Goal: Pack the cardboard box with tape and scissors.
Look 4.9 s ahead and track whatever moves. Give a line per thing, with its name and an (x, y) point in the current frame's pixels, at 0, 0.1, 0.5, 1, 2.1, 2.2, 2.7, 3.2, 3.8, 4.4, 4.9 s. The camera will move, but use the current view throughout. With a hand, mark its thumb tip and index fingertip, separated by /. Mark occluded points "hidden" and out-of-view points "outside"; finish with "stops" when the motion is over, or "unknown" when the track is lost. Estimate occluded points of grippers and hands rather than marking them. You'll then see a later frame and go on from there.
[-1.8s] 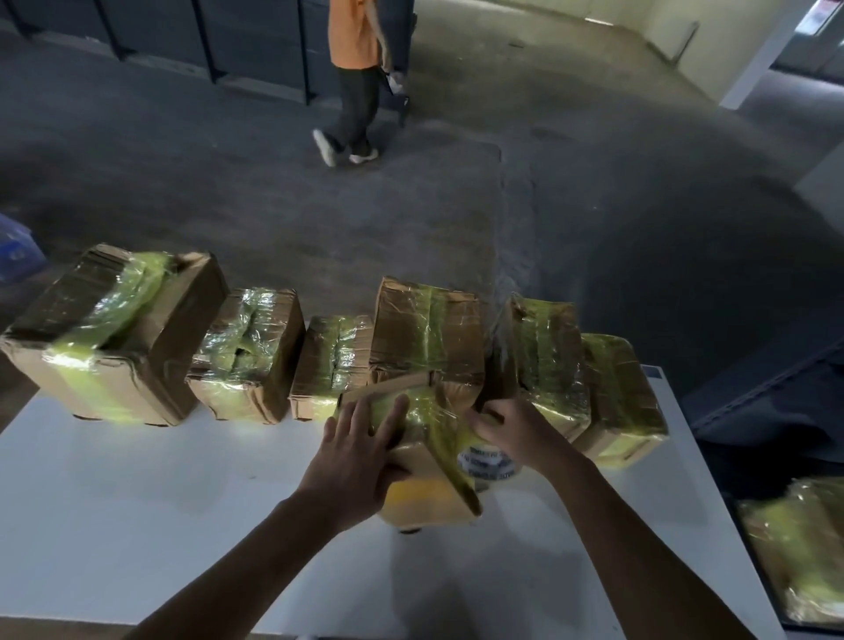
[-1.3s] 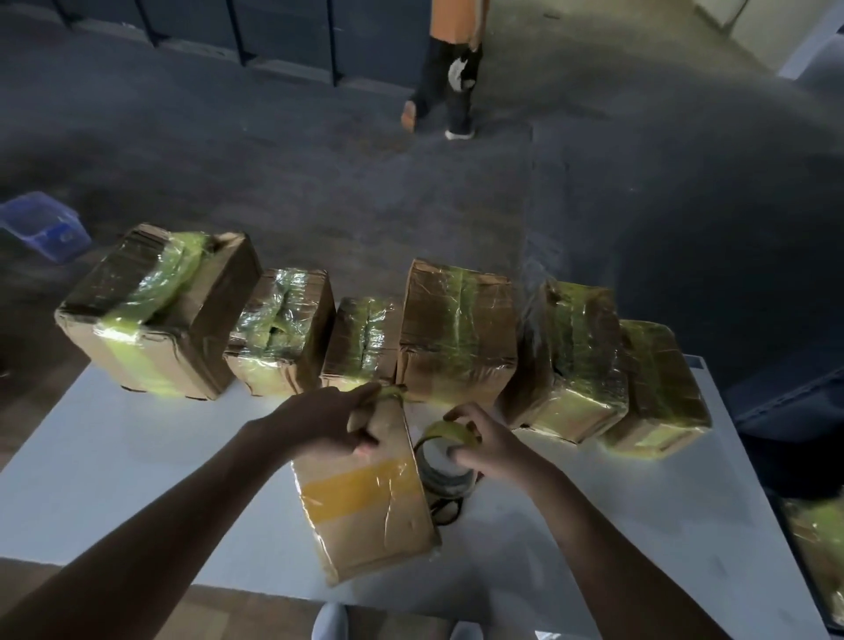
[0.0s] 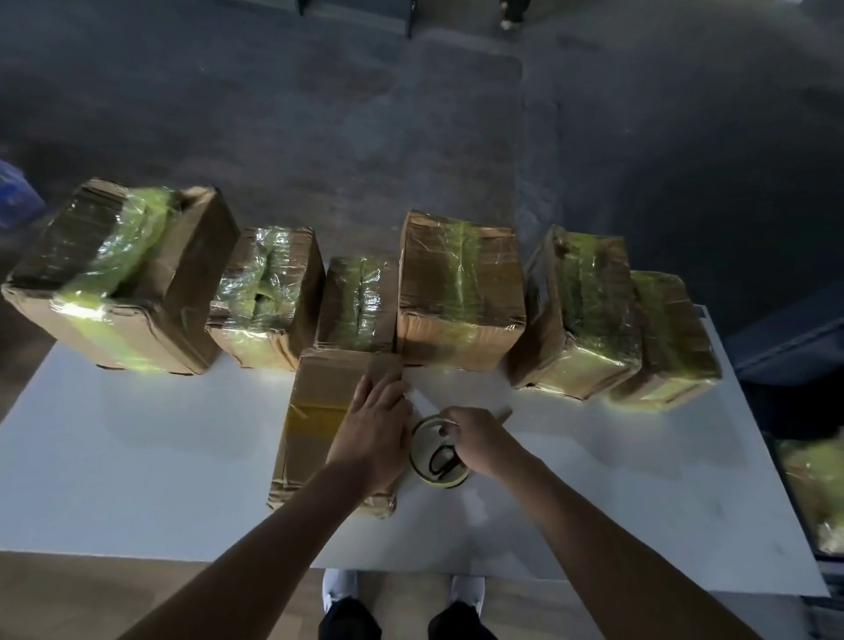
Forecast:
black-handled scissors: (459, 450) (459, 450) (459, 450) (474, 449) (490, 401) (485, 398) (445, 409) (439, 415) (460, 407) (486, 415) (458, 419)
left hand: (405, 419)/(411, 403) (410, 427)/(413, 421) (433, 485)/(428, 480) (428, 472)/(436, 473) (427, 476)/(424, 482) (429, 472)/(425, 476) (431, 471)/(430, 476) (434, 470)/(432, 474) (435, 472)/(432, 476) (441, 476)/(432, 482) (438, 476)/(432, 483)
right hand: (449, 425)/(443, 432) (448, 420)/(441, 430) (440, 431)/(435, 435) (455, 463)/(454, 473) (503, 415)/(523, 422) (492, 410)/(520, 416) (458, 408)/(496, 413) (441, 421)/(467, 407) (471, 414)/(491, 410) (483, 433)/(513, 422) (458, 432)/(482, 420)

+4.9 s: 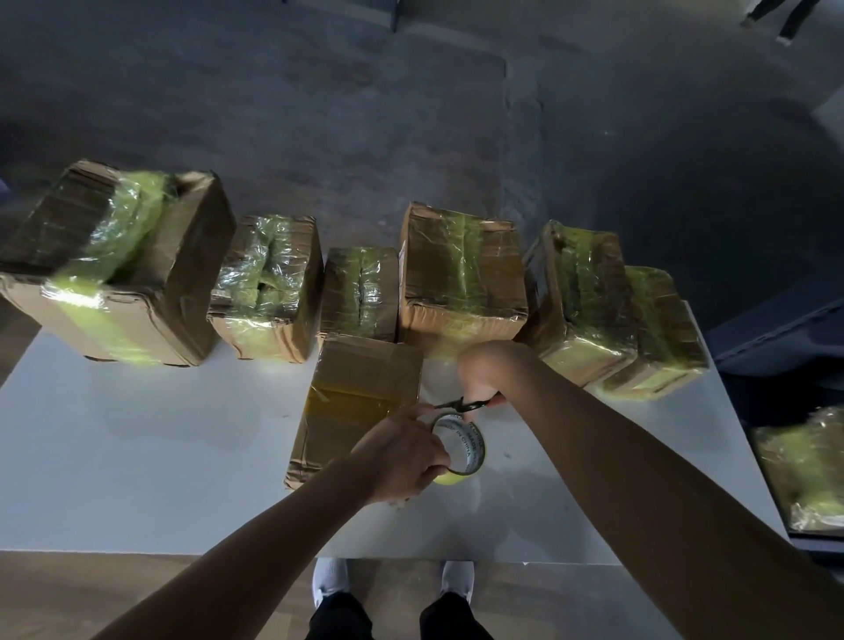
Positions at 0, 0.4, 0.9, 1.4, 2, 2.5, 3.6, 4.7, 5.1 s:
cardboard box with orange tape stripe: (353, 409) (353, 409) (353, 409) (353, 409) (380, 446) (370, 436) (351, 411) (350, 405) (349, 398)
roll of yellow tape: (455, 447) (457, 451) (461, 438) (472, 433) (454, 443) stops
black-handled scissors: (464, 405) (490, 405) (493, 417) (491, 411) (499, 424) stops
left hand: (445, 460)/(438, 469) (448, 458)/(435, 468) (425, 444)/(424, 443) (439, 453)/(446, 447) (376, 399)/(371, 373) (337, 395)/(308, 365) (302, 377)/(296, 408) (310, 392)/(309, 399) (305, 385)/(273, 369)
right hand: (463, 418)/(488, 405) (495, 424)/(520, 414) (505, 434)/(513, 417) (508, 421)/(511, 398) (408, 364)/(397, 372) (400, 378)/(394, 417) (329, 390)/(353, 369) (404, 367)/(401, 375) (377, 349)/(421, 353)

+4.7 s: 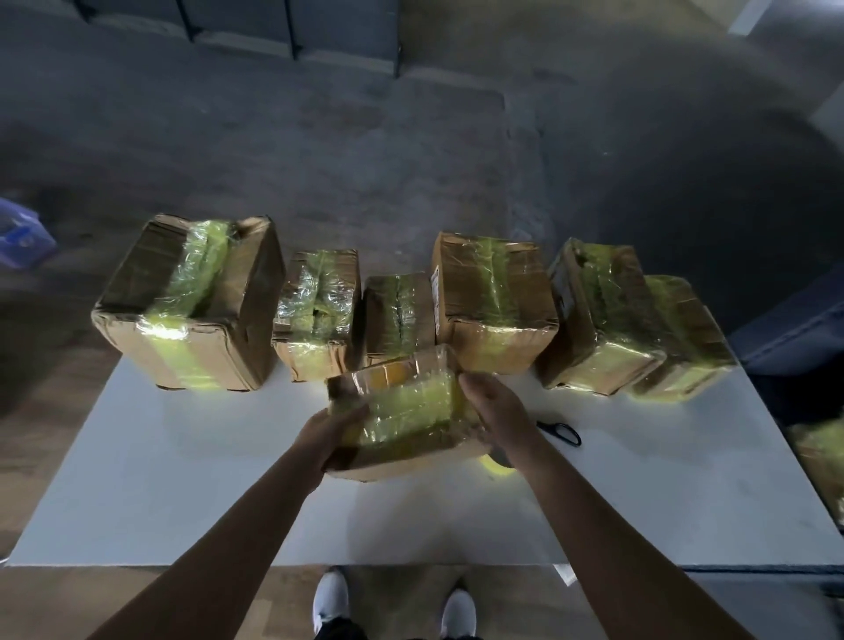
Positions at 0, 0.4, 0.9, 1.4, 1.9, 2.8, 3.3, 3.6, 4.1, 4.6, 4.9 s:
cardboard box with orange tape stripe: (406, 416) (405, 409) (390, 414) (378, 415) (380, 417) (374, 410) (380, 411) (376, 415) (359, 414) (374, 422) (375, 422)
left hand: (370, 405)/(365, 413) (365, 399)/(334, 386) (382, 369)/(355, 386) (325, 364)/(330, 393) (367, 373)/(342, 395) (380, 403)/(338, 363) (348, 389)/(331, 360) (360, 369)/(325, 370) (324, 374)/(301, 381) (349, 397)/(309, 397) (350, 395)/(290, 386)
right hand: (453, 378)/(450, 386) (431, 362)/(464, 366) (389, 367)/(431, 352) (404, 356)/(412, 363) (397, 367)/(414, 364) (421, 369)/(406, 376) (396, 364)/(406, 361) (373, 375)/(425, 359) (373, 383)/(416, 357) (423, 379)/(416, 384) (398, 397)/(417, 376)

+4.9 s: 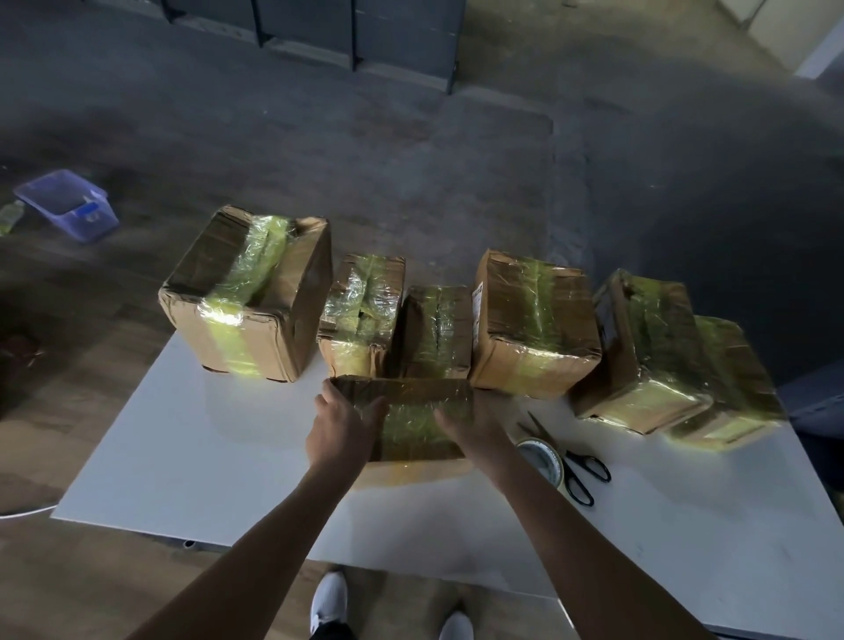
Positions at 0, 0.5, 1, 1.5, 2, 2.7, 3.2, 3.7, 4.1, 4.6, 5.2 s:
cardboard box with orange tape stripe: (406, 429) (406, 425) (419, 419) (404, 418) (403, 413) (424, 412) (427, 408) (416, 427) (420, 435) (433, 431) (544, 341)
left hand: (386, 399)/(329, 383) (394, 439)/(353, 379) (410, 405)/(374, 383) (407, 355)/(391, 358) (409, 356)/(377, 359) (400, 372)/(392, 380) (377, 378)/(367, 390) (400, 406)/(380, 415) (395, 405)/(382, 424) (389, 398)/(371, 424) (505, 314)/(446, 258)
right hand: (433, 408)/(452, 390) (440, 431)/(455, 392) (466, 389)/(463, 409) (434, 377)/(430, 375) (419, 370)/(445, 369) (462, 372)/(467, 359) (448, 369)/(447, 370) (440, 394)/(478, 367) (443, 396)/(468, 422) (454, 392)/(475, 400) (605, 336)/(653, 341)

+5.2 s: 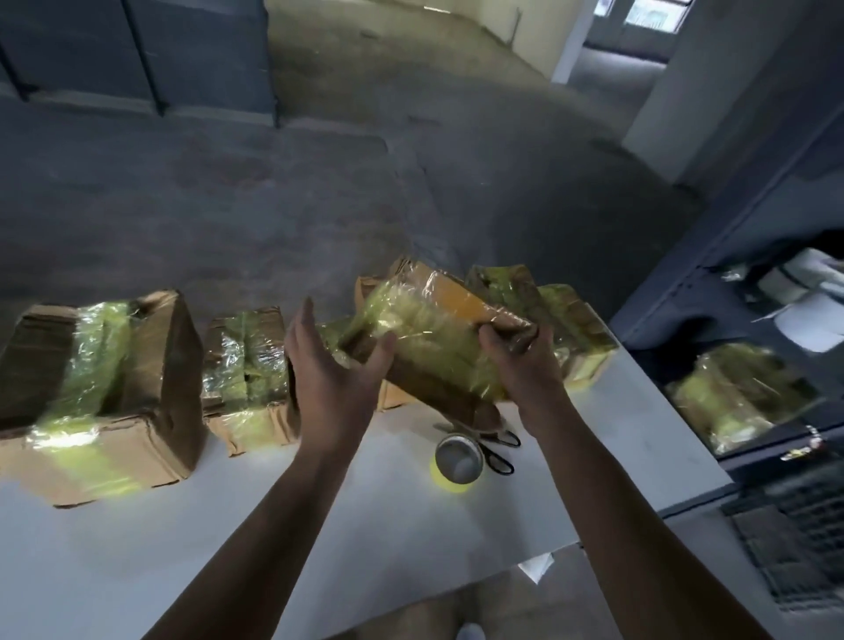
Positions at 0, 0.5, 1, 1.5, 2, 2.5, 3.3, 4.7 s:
cardboard box with orange tape stripe: (435, 343) (516, 297) (615, 290) (620, 328) (605, 334) (619, 334) stops
small cardboard box with yellow tape and label: (578, 334) (578, 334) (578, 334) (578, 334) (578, 334) (605, 309) (655, 241) (404, 460)
left hand: (393, 334)/(324, 297) (584, 320)/(567, 324) (687, 307)/(638, 294) (656, 313)/(640, 315) (663, 308)/(672, 312) (599, 312)/(567, 313) (614, 251)/(581, 243) (356, 440)/(327, 431)
right hand: (480, 327)/(515, 319) (603, 309)/(636, 294) (696, 292)/(702, 294) (680, 308)/(680, 313) (654, 315)/(651, 318) (588, 315)/(585, 320) (629, 252)/(652, 219) (399, 421)/(385, 402)

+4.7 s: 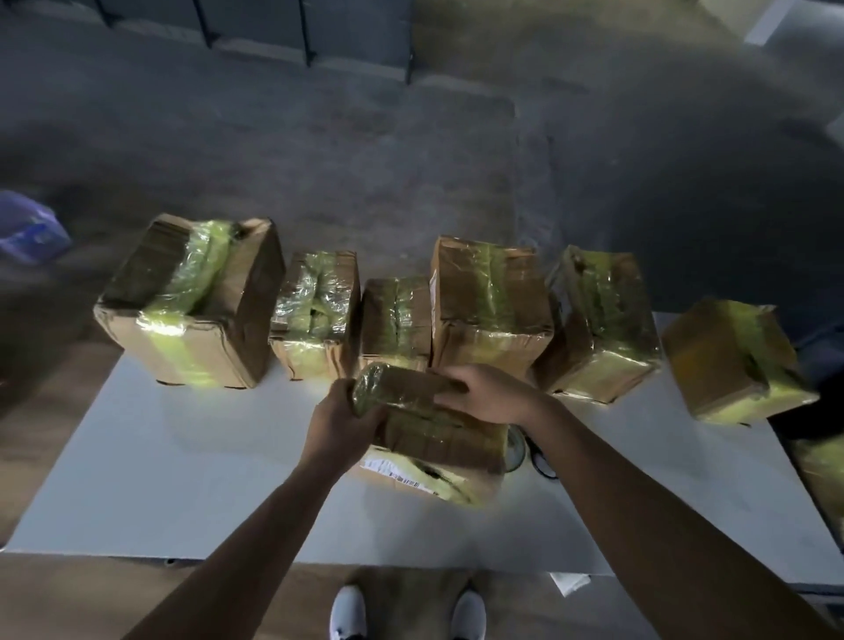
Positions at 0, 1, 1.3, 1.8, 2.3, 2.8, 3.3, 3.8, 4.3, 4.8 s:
roll of yellow tape: (513, 450) (513, 450) (513, 450) (499, 447) (544, 388) (469, 366) (435, 378) (425, 387) (412, 397) (420, 414)
small cardboard box with yellow tape and label: (429, 435) (382, 447) (397, 443) (388, 445) (414, 440) (437, 448) stops
left hand: (384, 402)/(360, 387) (409, 466)/(401, 439) (432, 457)/(416, 427) (470, 502)/(465, 414) (508, 464)/(484, 402) (436, 386)/(449, 392) (413, 371)/(410, 381) (391, 373)/(387, 380) (377, 398)/(375, 401) (364, 398)/(356, 407)
right hand: (431, 395)/(425, 373) (452, 403)/(453, 422) (477, 401)/(480, 430) (509, 449)/(526, 443) (554, 388)/(568, 382) (484, 374)/(494, 346) (442, 394)/(440, 360) (423, 409)/(424, 373) (400, 420)/(399, 379) (397, 430)/(394, 378)

